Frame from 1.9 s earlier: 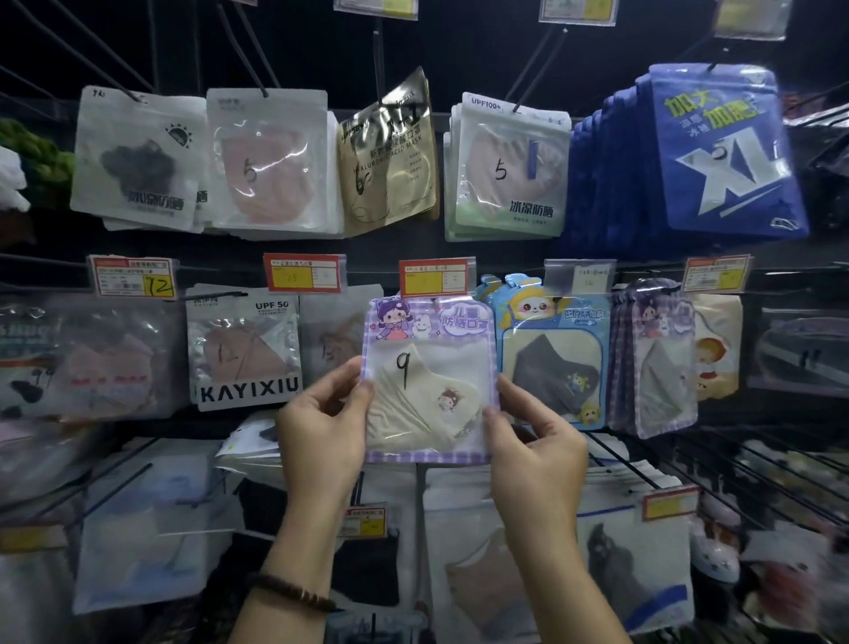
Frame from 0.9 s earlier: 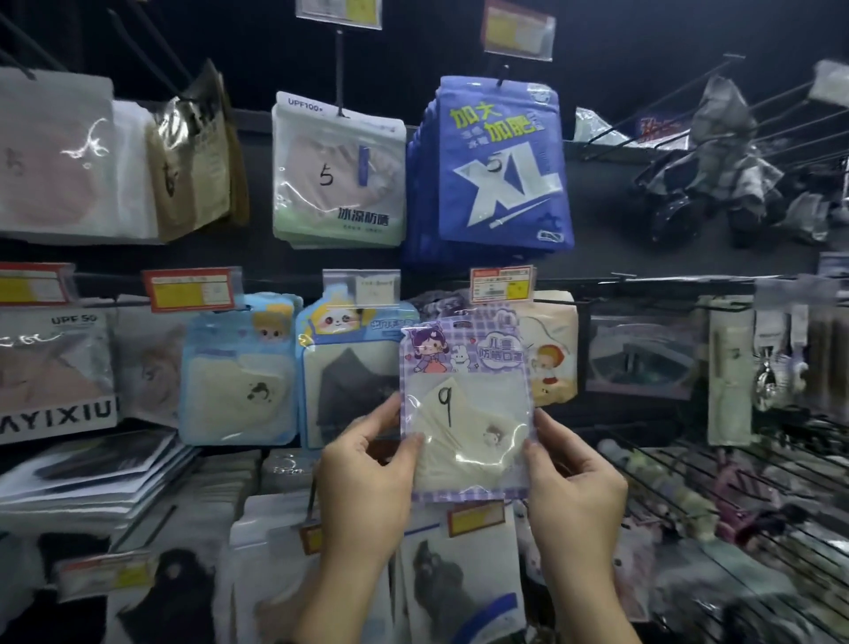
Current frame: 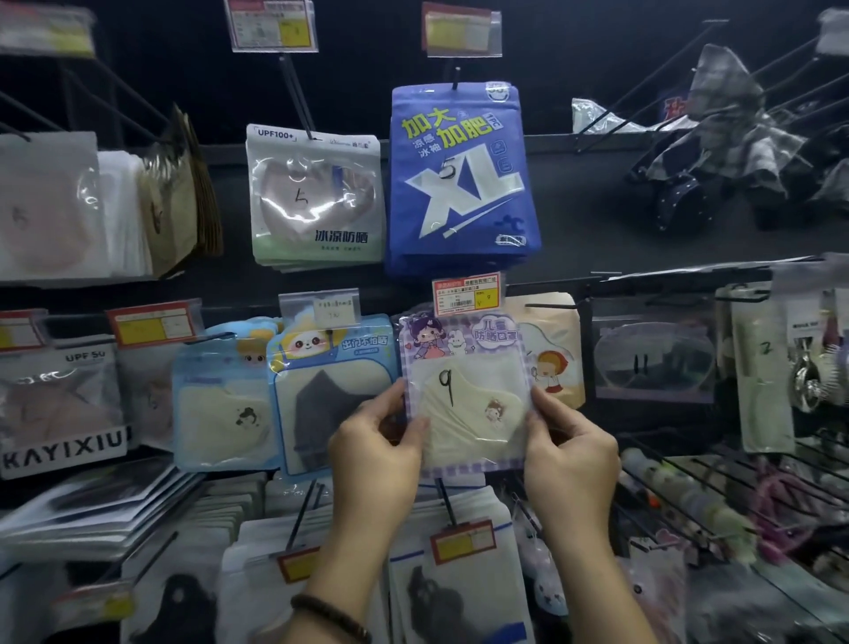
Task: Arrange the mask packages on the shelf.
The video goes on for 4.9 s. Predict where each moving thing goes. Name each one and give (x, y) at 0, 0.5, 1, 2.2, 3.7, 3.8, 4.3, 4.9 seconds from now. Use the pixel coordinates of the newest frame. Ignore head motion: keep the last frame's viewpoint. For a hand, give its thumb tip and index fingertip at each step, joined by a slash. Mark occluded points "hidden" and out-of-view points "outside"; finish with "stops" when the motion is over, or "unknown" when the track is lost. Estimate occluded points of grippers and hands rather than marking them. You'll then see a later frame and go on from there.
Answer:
white package with black mask: (96, 493) (96, 493) (96, 493) (135, 482) outside outside outside outside
left hand: (424, 409)/(402, 374) (432, 432)/(397, 389) (241, 487)/(238, 497) (65, 528)/(105, 482) outside outside outside outside
right hand: (530, 407)/(536, 388) (493, 429)/(522, 394) (281, 529)/(277, 517) (97, 522)/(120, 504) outside outside outside outside

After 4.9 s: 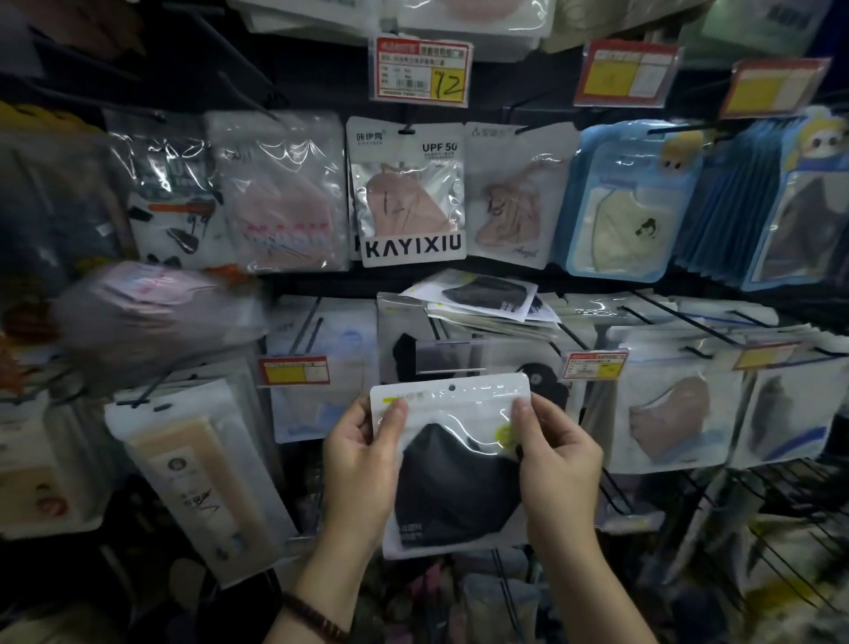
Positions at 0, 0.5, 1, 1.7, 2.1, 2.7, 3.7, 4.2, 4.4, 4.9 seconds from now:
white package with black mask: (451, 465) (461, 430) (456, 417) (453, 412) (448, 388) (488, 386) stops
white package with black mask: (472, 293) (472, 293) (472, 293) (472, 293) (472, 293) (472, 293) (516, 289) (518, 277) (503, 257) (469, 319)
left hand: (399, 404)/(406, 399) (406, 373)/(411, 375) (403, 364)/(406, 360) (397, 358)/(404, 362) (394, 358)/(382, 353) (468, 305)/(464, 293) (515, 309)/(518, 286) (490, 271)/(529, 246) (455, 294)/(452, 203) (382, 291)/(387, 275)
right hand: (522, 400)/(513, 394) (516, 373)/(511, 371) (508, 366)/(505, 364) (499, 360)/(495, 357) (486, 376)/(509, 355) (562, 300)/(556, 294) (538, 284)/(560, 288) (529, 263)/(512, 273) (531, 277)/(537, 269) (501, 347)/(533, 333)

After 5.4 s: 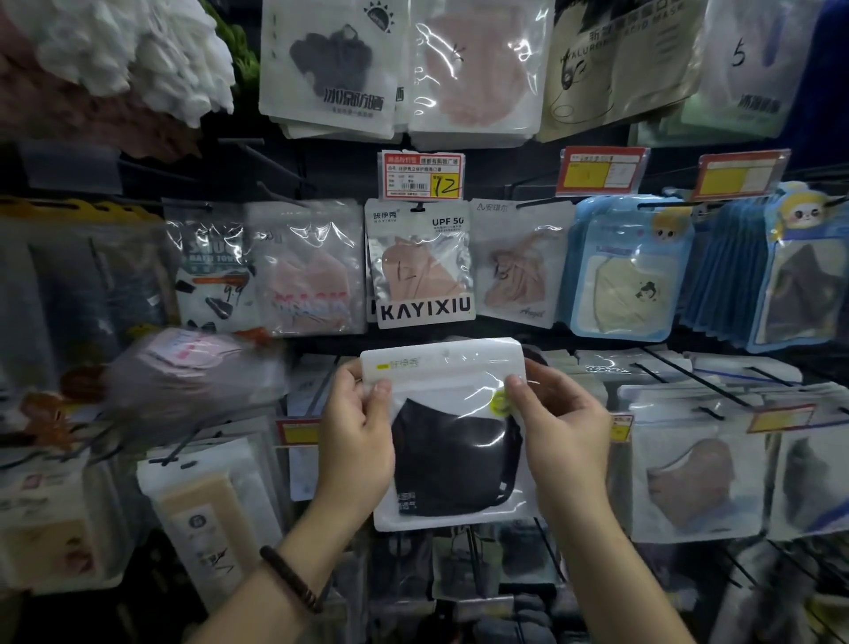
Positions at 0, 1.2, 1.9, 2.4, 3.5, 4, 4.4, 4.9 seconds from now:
white package with black mask: (451, 434) (453, 488) (443, 465) (465, 456) stops
white package with black mask: hidden (495, 364) (495, 364) (495, 364) (521, 362) (517, 327) (490, 295) (468, 352)
left hand: (382, 382)/(386, 368) (397, 438)/(390, 414) (392, 426)/(380, 425) (434, 421)/(416, 458) (498, 365)/(501, 365) (492, 310)/(490, 319) (439, 250)/(463, 287) (417, 329)/(434, 315)
right hand: (512, 379)/(519, 364) (519, 441)/(521, 437) (493, 445)/(517, 419) (526, 379)/(516, 375) (546, 386)/(542, 368) (549, 333)/(535, 320) (566, 340)/(553, 307) (526, 378)/(537, 342)

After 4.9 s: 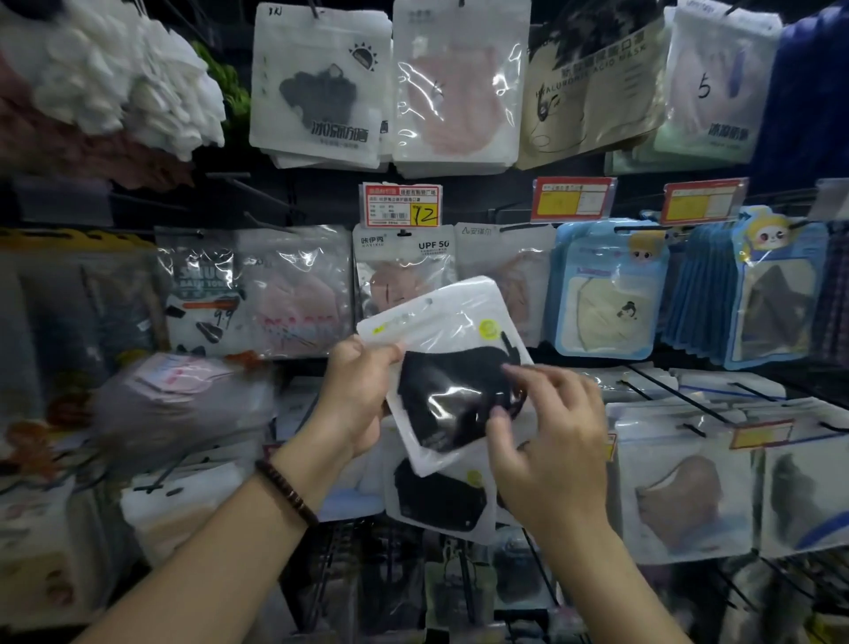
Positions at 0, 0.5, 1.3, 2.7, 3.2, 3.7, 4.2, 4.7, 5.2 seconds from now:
white package with black mask: (451, 374) (447, 455) (441, 546) (435, 498) (458, 505) stops
stack of black mask packages: (484, 391) (484, 391) (484, 391) (484, 391) (484, 391) (482, 388) (482, 385) (483, 325) (508, 393)
left hand: (401, 352)/(417, 338) (394, 398)/(395, 377) (387, 478)/(386, 478) (384, 444)/(371, 453) (432, 443)/(426, 469) (446, 366)/(424, 384) (443, 380)/(436, 381) (426, 321)/(420, 323) (434, 395)/(447, 374)
right hand: (506, 400)/(517, 364) (526, 385)/(534, 364) (504, 483)/(511, 467) (487, 460)/(498, 439) (524, 415)/(508, 402) (523, 422)/(519, 387) (508, 420)/(514, 412) (532, 346)/(552, 332) (572, 416)/(583, 381)

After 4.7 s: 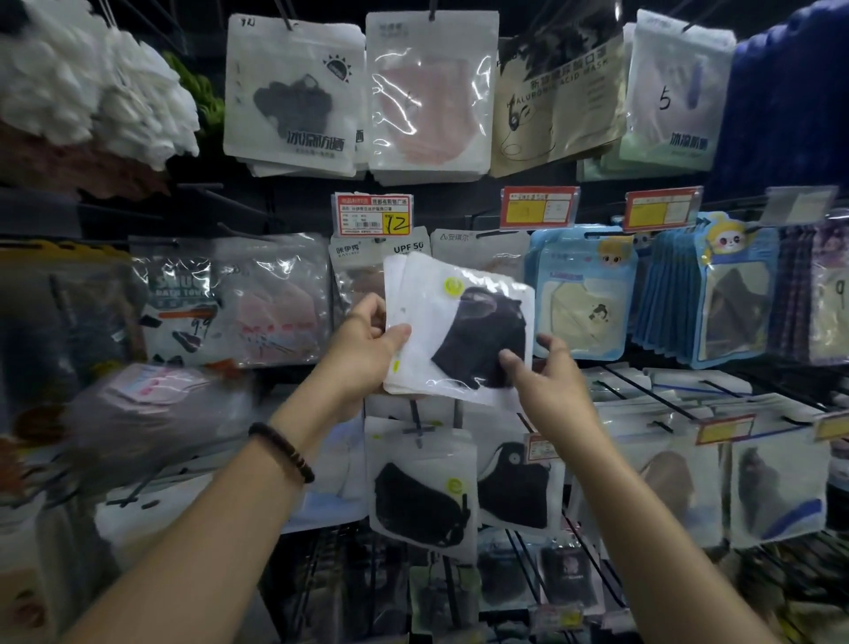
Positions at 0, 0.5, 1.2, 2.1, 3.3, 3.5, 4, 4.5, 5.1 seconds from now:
stack of black mask packages: (459, 329) (482, 395) (482, 422) (428, 543) (420, 509) (420, 503) (420, 495) stops
left hand: (403, 327)/(396, 329) (409, 399)/(422, 379) (397, 402)/(406, 423) (405, 462)/(397, 471) (379, 441)/(381, 445) (378, 439)/(366, 449) (392, 503)/(377, 511) (180, 504)/(165, 520) (133, 432)/(172, 377)
right hand: (506, 349)/(526, 335) (544, 417)/(555, 382) (532, 453)/(541, 441) (477, 458)/(460, 471) (471, 442)/(456, 464) (472, 438)/(469, 451) (435, 500)/(446, 499) (216, 452)/(219, 462) (212, 394)/(209, 389)

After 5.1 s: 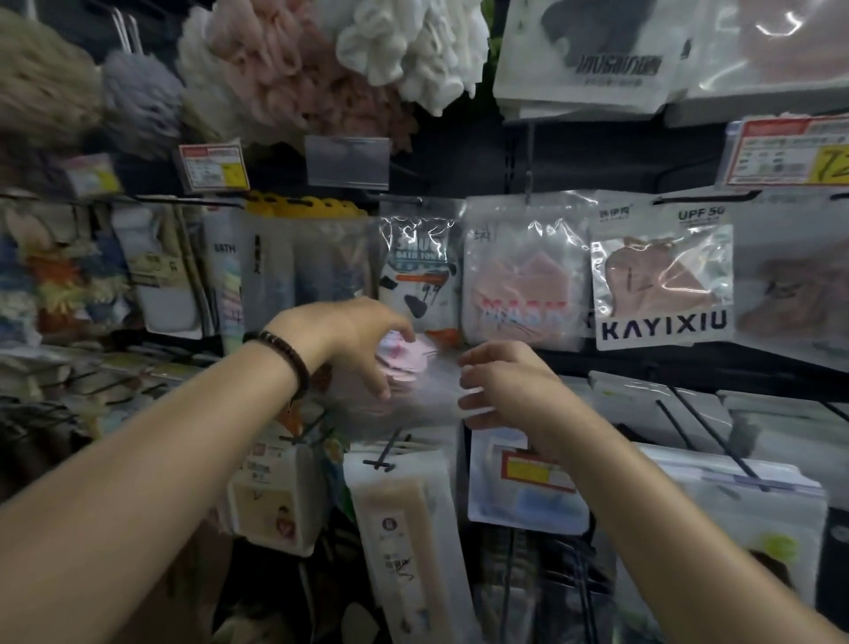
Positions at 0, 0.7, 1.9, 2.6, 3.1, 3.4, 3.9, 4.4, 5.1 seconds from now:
clear bag with pink mask: (402, 361) (393, 372) (429, 358) (439, 420) (493, 366) (511, 358) (507, 350) (509, 347) (523, 340)
left hand: (386, 397)/(413, 344) (403, 352)/(413, 349) (426, 347)/(418, 336) (419, 331)/(419, 356) (409, 344)/(415, 340) (391, 297)/(408, 300) (400, 303)/(413, 320) (399, 293)/(404, 325) (496, 207)/(479, 235)
right hand: (464, 373)/(457, 366) (466, 360)/(460, 365) (438, 333)/(413, 352) (501, 397)/(497, 412) (491, 406)/(504, 394) (534, 395)/(549, 382) (547, 387)/(563, 367) (548, 383)/(567, 378) (560, 225)/(556, 234)

